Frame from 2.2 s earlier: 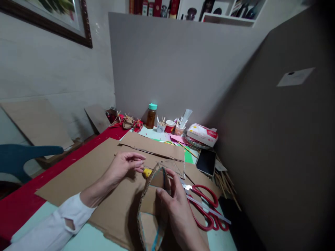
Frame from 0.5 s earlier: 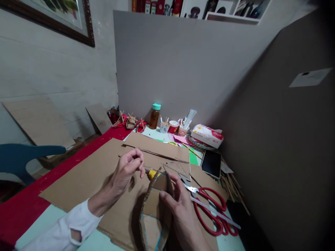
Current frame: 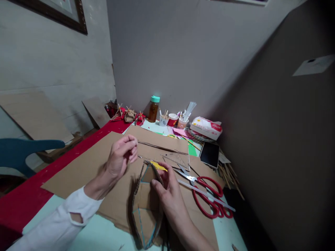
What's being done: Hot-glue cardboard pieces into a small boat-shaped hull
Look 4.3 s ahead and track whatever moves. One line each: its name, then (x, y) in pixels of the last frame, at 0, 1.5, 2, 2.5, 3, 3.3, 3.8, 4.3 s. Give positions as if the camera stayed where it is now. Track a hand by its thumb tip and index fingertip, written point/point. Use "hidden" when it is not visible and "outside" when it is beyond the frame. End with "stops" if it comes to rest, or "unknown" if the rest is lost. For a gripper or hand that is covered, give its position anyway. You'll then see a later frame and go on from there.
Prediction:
cardboard boat hull: (147, 204) (143, 201) (143, 201) (143, 201) (143, 201) (143, 201) (142, 202) (143, 195)
left hand: (140, 142)/(135, 145) (165, 179)/(155, 182) (155, 159)/(148, 164) (153, 152)/(138, 169) (151, 165)/(151, 167) (149, 155)/(144, 166) (149, 178)/(149, 177) (152, 170)/(155, 170)
right hand: (152, 179)/(157, 164) (172, 177)/(167, 184) (184, 164)/(186, 185) (179, 174)/(176, 184) (184, 185)/(187, 198) (182, 174)/(178, 179) (171, 171)/(172, 173) (164, 177)/(168, 165)

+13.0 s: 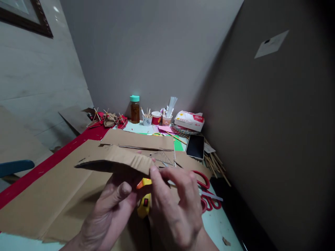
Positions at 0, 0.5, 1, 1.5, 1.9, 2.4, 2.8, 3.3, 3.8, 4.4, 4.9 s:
cardboard boat hull: (116, 160) (103, 159) (110, 167) (139, 167) (139, 180) (130, 189) (131, 172) (137, 181) (137, 181) (108, 159) (110, 156)
left hand: (139, 180)/(143, 160) (134, 174)/(131, 169) (134, 170)/(139, 164) (121, 164)/(128, 151) (128, 172)/(141, 164) (137, 177)/(147, 172) (137, 169)/(143, 157) (144, 180)/(145, 164) (140, 178)/(145, 168) (115, 146)/(121, 141) (116, 154)/(120, 141)
right hand: (160, 182)/(151, 170) (142, 191)/(135, 178) (148, 187)/(137, 175) (169, 172)/(160, 160) (162, 180)/(152, 168) (152, 183)/(154, 160) (150, 175)/(145, 174) (144, 178)/(144, 192) (144, 176)/(140, 192) (159, 170)/(156, 190) (167, 197)/(171, 211)

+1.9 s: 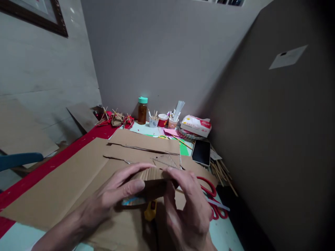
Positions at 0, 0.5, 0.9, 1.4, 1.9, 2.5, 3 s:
cardboard boat hull: (152, 183) (142, 191) (142, 174) (148, 184) (148, 183) (121, 159) (122, 157)
left hand: (142, 175)/(152, 167) (149, 180)/(156, 174) (148, 172)/(152, 160) (155, 183)/(154, 167) (152, 181)/(154, 171) (129, 148)/(132, 143) (128, 155)/(131, 142)
right hand: (173, 185)/(166, 172) (162, 187)/(168, 165) (161, 178)/(155, 177) (156, 181)/(155, 195) (156, 179)/(151, 195) (170, 174)/(165, 194) (174, 202)/(177, 216)

